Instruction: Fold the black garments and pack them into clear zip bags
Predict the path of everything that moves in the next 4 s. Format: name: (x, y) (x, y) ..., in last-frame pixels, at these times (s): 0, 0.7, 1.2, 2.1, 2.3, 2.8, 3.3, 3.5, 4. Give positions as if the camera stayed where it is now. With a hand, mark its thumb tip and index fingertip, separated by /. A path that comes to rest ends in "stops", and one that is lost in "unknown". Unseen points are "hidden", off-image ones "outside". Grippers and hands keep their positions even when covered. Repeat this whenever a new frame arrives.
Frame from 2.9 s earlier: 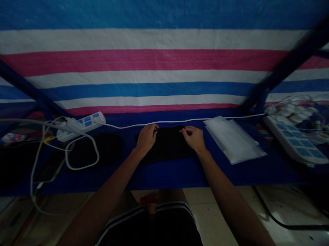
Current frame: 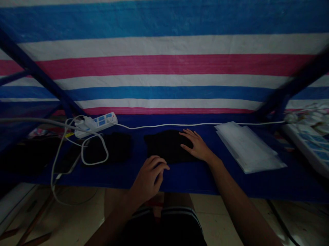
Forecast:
black garment: (170, 146) (170, 147) (170, 156) (167, 159) (166, 161) (167, 170) stops
left hand: (162, 170)/(171, 169) (173, 167)/(179, 155) (170, 168)/(172, 158) (159, 184)/(164, 166) (155, 190)/(162, 170) (147, 194)/(162, 181) (147, 191)/(161, 182) (147, 191)/(159, 184) (150, 190)/(157, 187)
right hand: (181, 144)/(179, 134) (184, 142)/(181, 134) (187, 138)/(184, 134) (177, 182)/(171, 166) (178, 190)/(172, 170) (179, 196)/(174, 177) (182, 195)/(174, 179) (184, 194)/(174, 179) (188, 190)/(174, 177)

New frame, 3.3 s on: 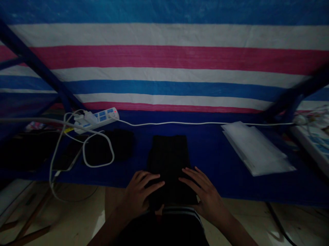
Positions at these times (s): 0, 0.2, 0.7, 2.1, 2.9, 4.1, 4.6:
black garment: (170, 171) (170, 171) (169, 171) (169, 157) (168, 156) (169, 155) (173, 155)
left hand: (150, 191)/(165, 182) (150, 191)/(163, 184) (153, 190)/(160, 188) (158, 157)/(151, 162) (157, 148)/(151, 156) (154, 149)/(150, 146) (168, 157)/(173, 148)
right hand: (185, 196)/(179, 179) (188, 195)/(179, 180) (192, 191)/(179, 178) (181, 152)/(185, 161) (182, 148)/(185, 154) (190, 148)/(190, 150) (188, 153)/(185, 154)

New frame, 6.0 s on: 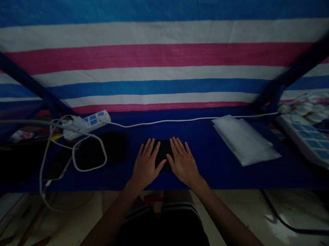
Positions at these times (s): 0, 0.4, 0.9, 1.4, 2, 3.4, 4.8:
black garment: (163, 155) (163, 155) (166, 155) (161, 159) (160, 157) (169, 160) (171, 169)
left hand: (164, 159)/(160, 143) (158, 157)/(158, 143) (155, 157)/(156, 144) (152, 159)/(158, 146) (172, 176)/(175, 168) (166, 185)/(169, 174) (163, 184)/(166, 175)
right hand: (168, 154)/(170, 139) (168, 155)/(172, 139) (176, 156)/(181, 140) (182, 152)/(185, 144) (178, 155)/(181, 158) (178, 189)/(174, 168) (183, 189)/(173, 173)

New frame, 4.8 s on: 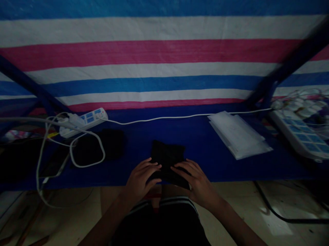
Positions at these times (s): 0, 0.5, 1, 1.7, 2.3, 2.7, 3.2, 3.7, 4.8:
black garment: (168, 164) (167, 160) (168, 158) (167, 158) stops
left hand: (161, 178)/(163, 169) (164, 178)/(161, 166) (158, 159)/(154, 162) (156, 155)/(153, 151) (154, 154)/(152, 149) (154, 152)/(152, 148) (153, 152)/(152, 146) (170, 160)/(169, 145) (169, 164)/(167, 146)
right hand: (180, 183)/(170, 168) (177, 166)/(175, 166) (177, 157)/(177, 161) (176, 153)/(181, 153) (180, 156)/(184, 150) (179, 155)/(184, 150) (178, 155)/(183, 149) (178, 155)/(184, 149) (163, 168)/(170, 145)

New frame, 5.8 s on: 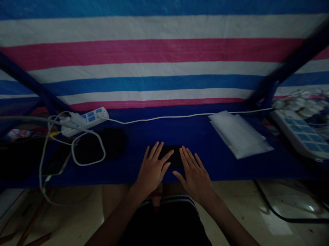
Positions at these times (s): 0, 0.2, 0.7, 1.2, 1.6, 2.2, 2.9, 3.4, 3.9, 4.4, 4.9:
black garment: (169, 156) (169, 157) (168, 156) (167, 156) (169, 152) (170, 152) (178, 155) (178, 155) (171, 152) (175, 155) (177, 154)
clear zip bag with logo: (236, 133) (236, 133) (236, 133) (234, 132) (228, 135) (227, 132) (151, 151) (148, 158) (135, 176) (137, 168) (143, 162)
left hand: (168, 162)/(174, 150) (168, 163)/(173, 151) (167, 163)/(171, 150) (156, 162)/(160, 161) (159, 160)/(164, 151) (159, 160)/(163, 150) (150, 159)/(149, 156) (140, 159)/(139, 159) (157, 167)/(153, 151) (160, 160)/(155, 145) (165, 155)/(161, 141)

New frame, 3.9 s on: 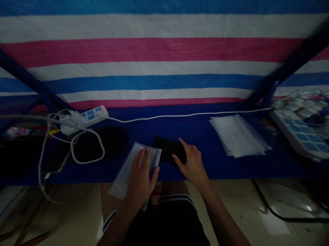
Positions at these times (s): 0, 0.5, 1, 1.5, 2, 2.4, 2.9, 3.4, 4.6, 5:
black garment: (170, 150) (174, 153) (177, 152) (176, 153) (176, 159) (176, 158) (171, 165) (166, 162) (164, 161) (162, 161)
clear zip bag with logo: (135, 174) (137, 166) (142, 160) stops
left hand: (156, 166)/(153, 149) (159, 159)/(155, 144) (164, 153)/(161, 140) (161, 151)/(160, 147) (158, 153)/(160, 149) (157, 153)/(159, 153) (155, 152)/(156, 154) (157, 153)/(157, 156) stops
right hand: (174, 153)/(179, 139) (175, 152)/(179, 151) (179, 148)/(185, 138) (179, 151)/(176, 149) (173, 153)/(178, 149) (175, 151)/(179, 145) (169, 157)/(169, 154) (165, 152)/(167, 148) (167, 158)/(168, 155) (167, 171)/(159, 159)

